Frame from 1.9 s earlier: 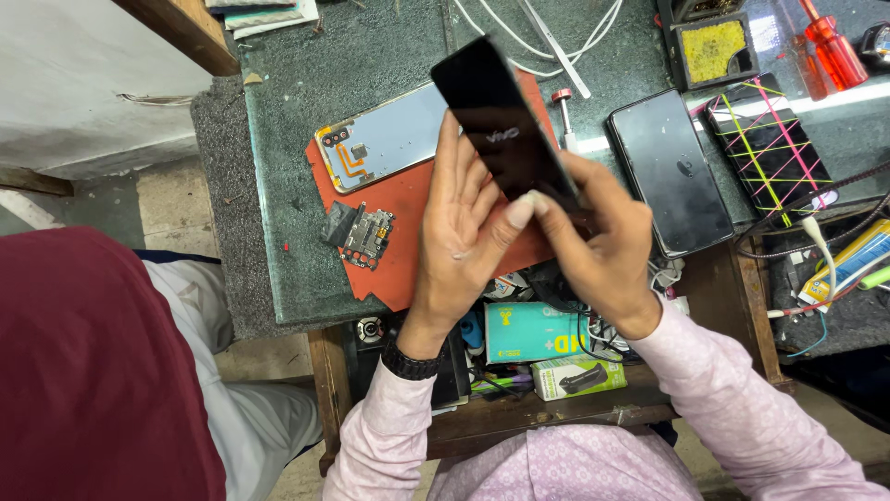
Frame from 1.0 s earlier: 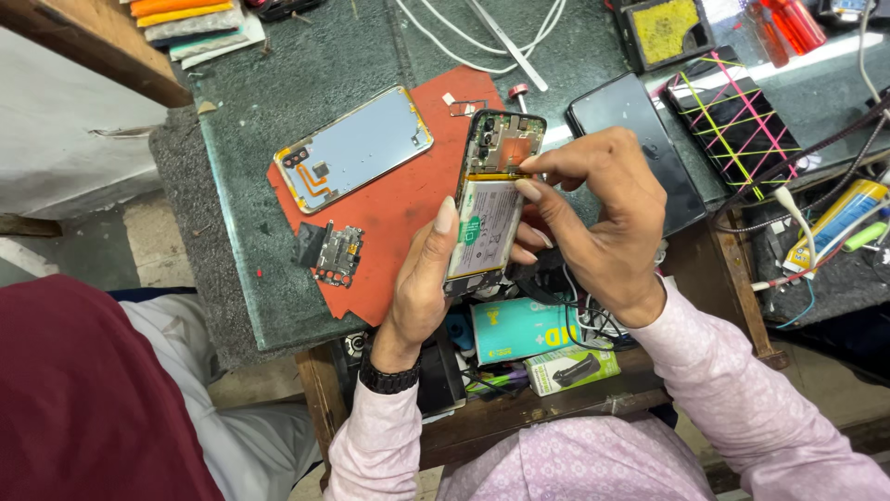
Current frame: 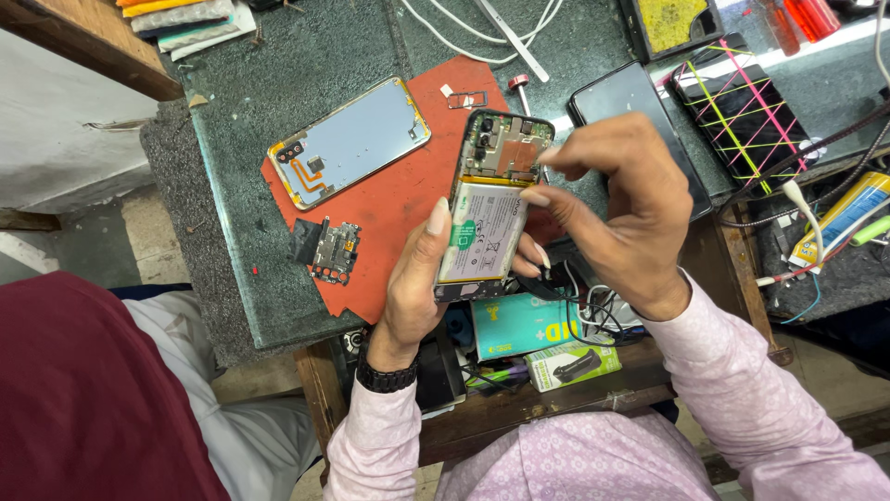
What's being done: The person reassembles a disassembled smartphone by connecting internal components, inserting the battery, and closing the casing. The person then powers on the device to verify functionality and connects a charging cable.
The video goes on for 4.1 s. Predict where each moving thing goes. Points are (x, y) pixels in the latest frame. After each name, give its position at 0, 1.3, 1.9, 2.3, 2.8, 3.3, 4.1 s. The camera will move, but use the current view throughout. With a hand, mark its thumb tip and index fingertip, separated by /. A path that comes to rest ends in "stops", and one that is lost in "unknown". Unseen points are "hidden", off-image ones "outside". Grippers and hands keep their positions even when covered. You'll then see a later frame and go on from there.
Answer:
black Vivo smartphone: (492, 205) (510, 208) (509, 207) (502, 207) (457, 186) (461, 177) (462, 178)
left hand: (428, 208)/(523, 213) (459, 216)/(532, 216) (462, 212)/(531, 215) (444, 207)/(525, 219) (470, 223)/(431, 127) (506, 238)/(424, 129) (506, 244)/(426, 132)
right hand: (530, 188)/(555, 152) (542, 182)/(544, 128) (537, 176)/(548, 132) (538, 175)/(536, 125) (511, 209)/(497, 195) (508, 210)/(502, 197) (509, 209)/(506, 198)

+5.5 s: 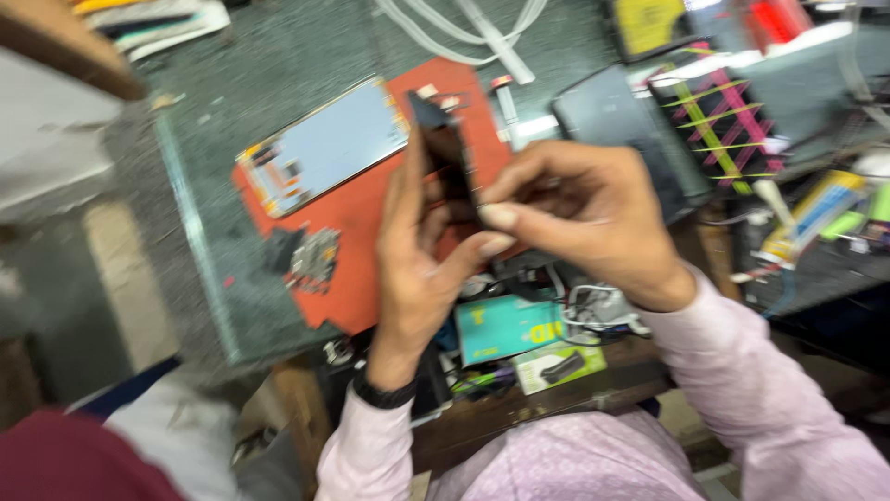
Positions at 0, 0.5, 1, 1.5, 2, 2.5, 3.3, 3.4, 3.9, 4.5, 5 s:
black Vivo smartphone: (448, 174) (476, 158) (506, 141) (550, 166) (427, 189) (404, 198) (408, 202) (416, 193) (419, 194) (389, 202) (380, 206)
metal tweezers: (494, 38) (494, 38) (494, 38) (494, 38) (494, 38) (494, 38) (494, 38) (494, 38) (494, 38) (494, 38) (489, 67)

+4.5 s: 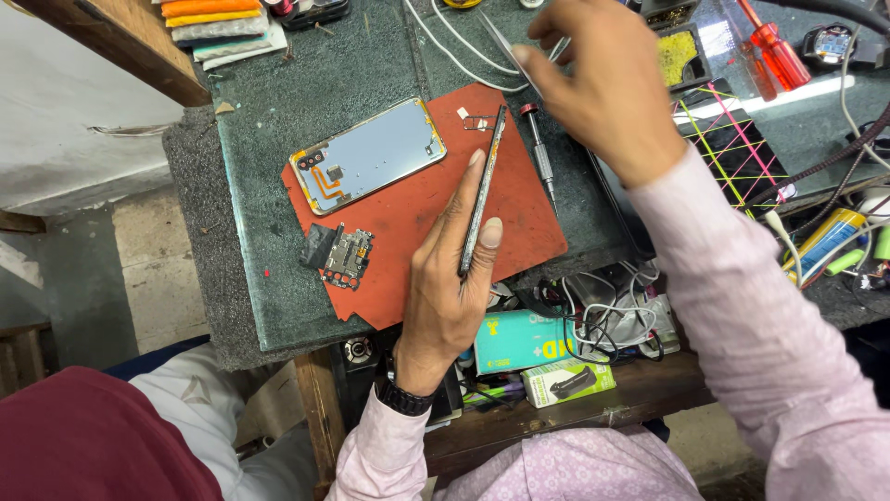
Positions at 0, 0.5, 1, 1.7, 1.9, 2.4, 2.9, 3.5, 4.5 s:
black Vivo smartphone: (483, 192) (467, 197) (473, 210) (479, 213) (478, 213) (483, 211) (487, 207) (491, 206) (494, 208)
metal tweezers: (512, 53) (556, 74) (547, 281) (519, 304) (535, 281) (552, 256) (596, 208) (623, 185) (632, 177)
left hand: (493, 221)/(474, 157) (470, 221)/(462, 168) (477, 233)/(474, 179) (474, 242)/(477, 182) (468, 245)/(476, 182) (482, 235)/(483, 181) (491, 228)/(492, 176) stops
right hand: (526, 60)/(543, 42) (576, 78)/(581, 55) (509, 272)/(508, 247) (483, 290)/(485, 272) (499, 267)/(504, 250) (518, 241)/(523, 227) (550, 197)/(560, 191) (578, 169)/(581, 152) (573, 158)/(576, 149)

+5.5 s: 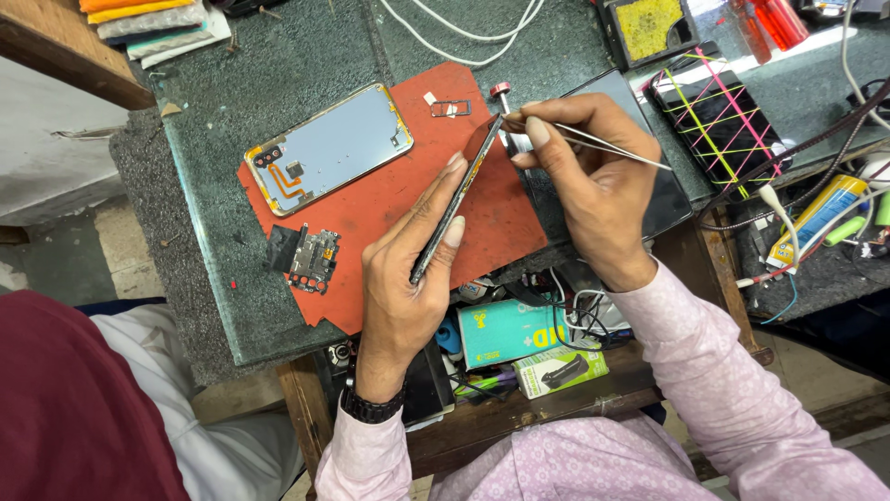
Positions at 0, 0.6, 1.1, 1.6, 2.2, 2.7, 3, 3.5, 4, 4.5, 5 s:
black Vivo smartphone: (456, 199) (448, 193) (433, 181) (430, 182) (461, 162) (455, 149) (449, 143) (453, 139) (461, 134) (453, 125) (445, 139)
metal tweezers: (591, 142) (632, 104) (555, 112) (522, 111) stops
left hand: (461, 220)/(457, 165) (453, 216)/(440, 159) (434, 205)/(421, 153) (446, 207)/(423, 148) (531, 269)/(412, 147) (448, 205)/(418, 147) (498, 213)/(419, 148) (503, 209)/(428, 136) (484, 204)/(445, 148) (406, 152)/(445, 150) (401, 161)/(439, 137)
right hand: (538, 124)/(533, 111) (575, 100)/(584, 91) (558, 139)/(565, 110) (507, 190)/(506, 153) (555, 151)/(469, 117) (575, 135)/(472, 122) (578, 141)/(471, 124) (586, 145)/(476, 121) (589, 141)/(477, 110) (481, 242)/(492, 83) (490, 229)/(484, 101)

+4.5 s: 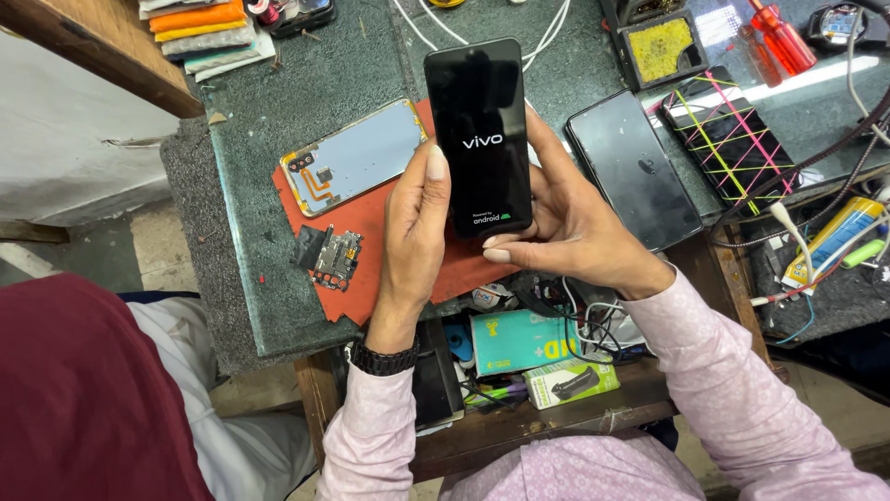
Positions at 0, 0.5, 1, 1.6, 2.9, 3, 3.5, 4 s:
black Vivo smartphone: (480, 139) (471, 152) (468, 156) (469, 160) (466, 164) (462, 158) (459, 144) (463, 148)
left hand: (435, 162)/(470, 162) (430, 170)/(465, 150) (426, 181)/(459, 155) (426, 183)/(454, 148) (445, 185)/(461, 177) (448, 179)/(462, 175) (441, 170)/(454, 169) (448, 172)/(460, 170)
right hand: (501, 249)/(517, 102) (510, 237)/(509, 118) (511, 242)/(507, 126) (511, 240)/(507, 128) (503, 243)/(500, 131) (502, 242)/(505, 129) (799, 256)/(795, 257) outside

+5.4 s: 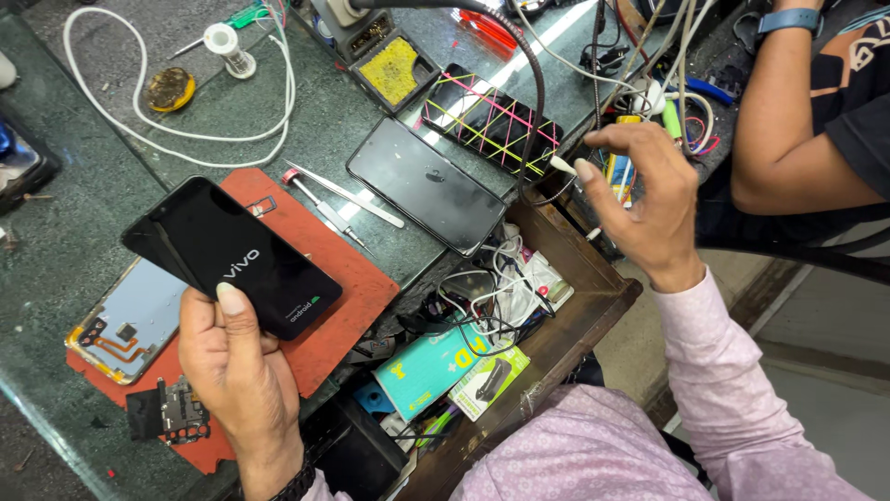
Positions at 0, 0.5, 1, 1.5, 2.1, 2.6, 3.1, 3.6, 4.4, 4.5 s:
white charging cable: (567, 168) (567, 168) (567, 168) (567, 168) (567, 168) (567, 168) (587, 177) (581, 177) (660, 150) (658, 209)
left hand: (225, 287)/(244, 280) (226, 287)/(243, 272) (228, 285)/(243, 268) (231, 283)/(249, 272) (234, 286)/(247, 261) (232, 287)/(246, 263) (235, 283)/(252, 266) (231, 295)/(253, 285) (217, 300)/(225, 258) (228, 303)/(223, 256)
right hand: (584, 160)/(599, 143) (533, 179)/(560, 137) (530, 183)/(552, 152) (530, 185)/(559, 136) (482, 161)/(500, 58) (574, 137)/(593, 117) (560, 165)/(566, 153) (559, 165)/(575, 165) (654, 174)/(645, 145) (675, 194)/(660, 165)

